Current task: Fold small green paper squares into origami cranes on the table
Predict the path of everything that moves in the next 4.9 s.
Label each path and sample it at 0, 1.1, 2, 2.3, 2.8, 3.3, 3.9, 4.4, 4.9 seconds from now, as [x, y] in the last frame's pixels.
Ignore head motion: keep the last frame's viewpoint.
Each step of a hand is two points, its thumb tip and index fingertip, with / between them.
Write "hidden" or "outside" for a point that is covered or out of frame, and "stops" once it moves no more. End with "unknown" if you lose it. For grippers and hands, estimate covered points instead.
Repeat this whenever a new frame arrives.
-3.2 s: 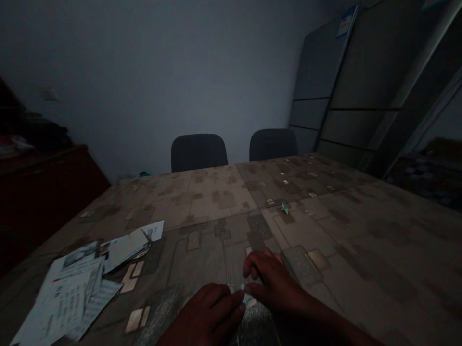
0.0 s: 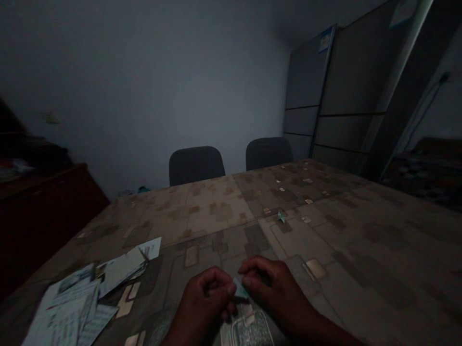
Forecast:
small pale green folded paper: [240, 289] [237, 284] [241, 291] [239, 291] [241, 269] [237, 281] [239, 280] [239, 286] [238, 285]
left hand: [239, 284]/[233, 291] [241, 293]/[235, 292] [243, 295]/[232, 294] [244, 294]/[234, 291] [238, 281]/[236, 277] [237, 283]/[231, 288] [239, 286]/[235, 286] [241, 279]/[236, 286] [241, 279]/[235, 282]
right hand: [246, 285]/[242, 282] [243, 294]/[238, 295] [244, 302]/[244, 299] [245, 299]/[248, 305] [244, 273]/[249, 285] [244, 284]/[241, 280] [240, 288]/[242, 287] [240, 277]/[244, 285] [240, 284]/[241, 283]

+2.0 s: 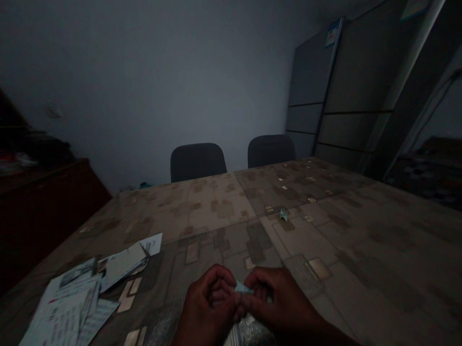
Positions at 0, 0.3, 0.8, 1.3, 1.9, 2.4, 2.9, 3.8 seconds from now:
small pale green folded paper: [243, 288] [240, 289] [242, 266] [239, 279] [240, 277] [240, 283] [240, 283] [239, 277]
left hand: [244, 293]/[234, 292] [245, 292]/[235, 288] [239, 278]/[238, 275] [238, 281]/[232, 285] [241, 283]/[236, 283] [243, 277]/[237, 283] [242, 277]/[236, 279] [244, 279]/[235, 274]
right hand: [246, 299]/[246, 297] [246, 296]/[249, 303] [246, 271]/[251, 283] [245, 282]/[242, 278] [241, 285]/[244, 284] [241, 275]/[246, 282] [241, 282]/[243, 280] [241, 276]/[241, 268]

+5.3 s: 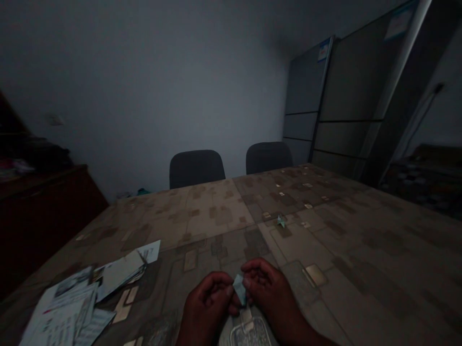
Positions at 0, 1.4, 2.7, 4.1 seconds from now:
small pale green folded paper: [240, 288] [236, 283] [238, 279] [237, 277]
left hand: [236, 284]/[233, 286] [234, 288]/[229, 283] [237, 285]/[231, 280] [238, 286]/[233, 271]
right hand: [243, 280]/[243, 274] [245, 296]/[235, 275] [243, 287]/[238, 273] [244, 285]/[236, 267]

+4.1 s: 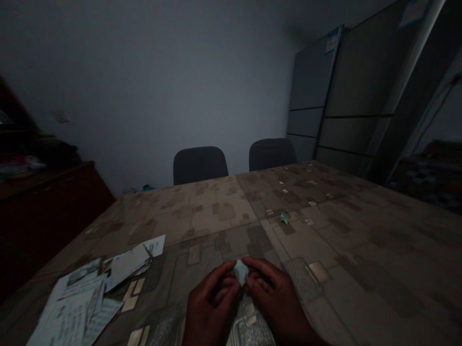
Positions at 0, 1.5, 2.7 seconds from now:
small pale green folded paper: [240, 272] [240, 272] [239, 282]
right hand: [247, 280]/[239, 262] [245, 277]/[240, 263] [245, 283]/[240, 275]

